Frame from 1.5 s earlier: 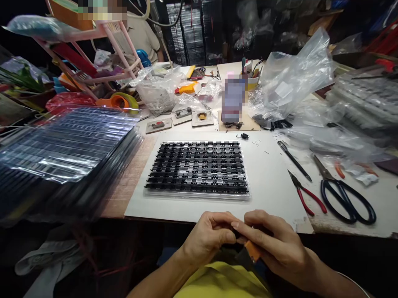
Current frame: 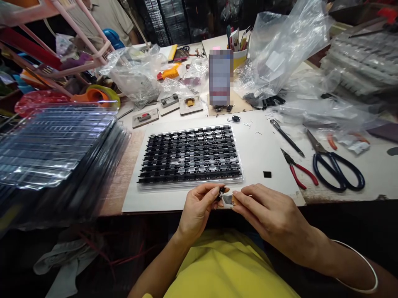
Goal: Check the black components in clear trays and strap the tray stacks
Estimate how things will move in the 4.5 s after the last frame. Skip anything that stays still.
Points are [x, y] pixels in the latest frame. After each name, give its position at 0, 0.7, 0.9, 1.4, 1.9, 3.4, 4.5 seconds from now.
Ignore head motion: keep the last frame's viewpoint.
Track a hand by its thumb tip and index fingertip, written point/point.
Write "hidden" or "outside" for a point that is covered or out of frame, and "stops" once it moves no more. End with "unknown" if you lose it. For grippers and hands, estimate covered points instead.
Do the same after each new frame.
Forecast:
small black component: [221, 192] [223, 191] [223, 191] [223, 191] [223, 187] [221, 182] [224, 188]
right hand: [239, 205]/[233, 202] [240, 200]/[234, 197] [241, 201]/[233, 195] [240, 203]/[231, 195] [240, 201]/[232, 194] [235, 197]/[229, 191] [239, 199]/[231, 191]

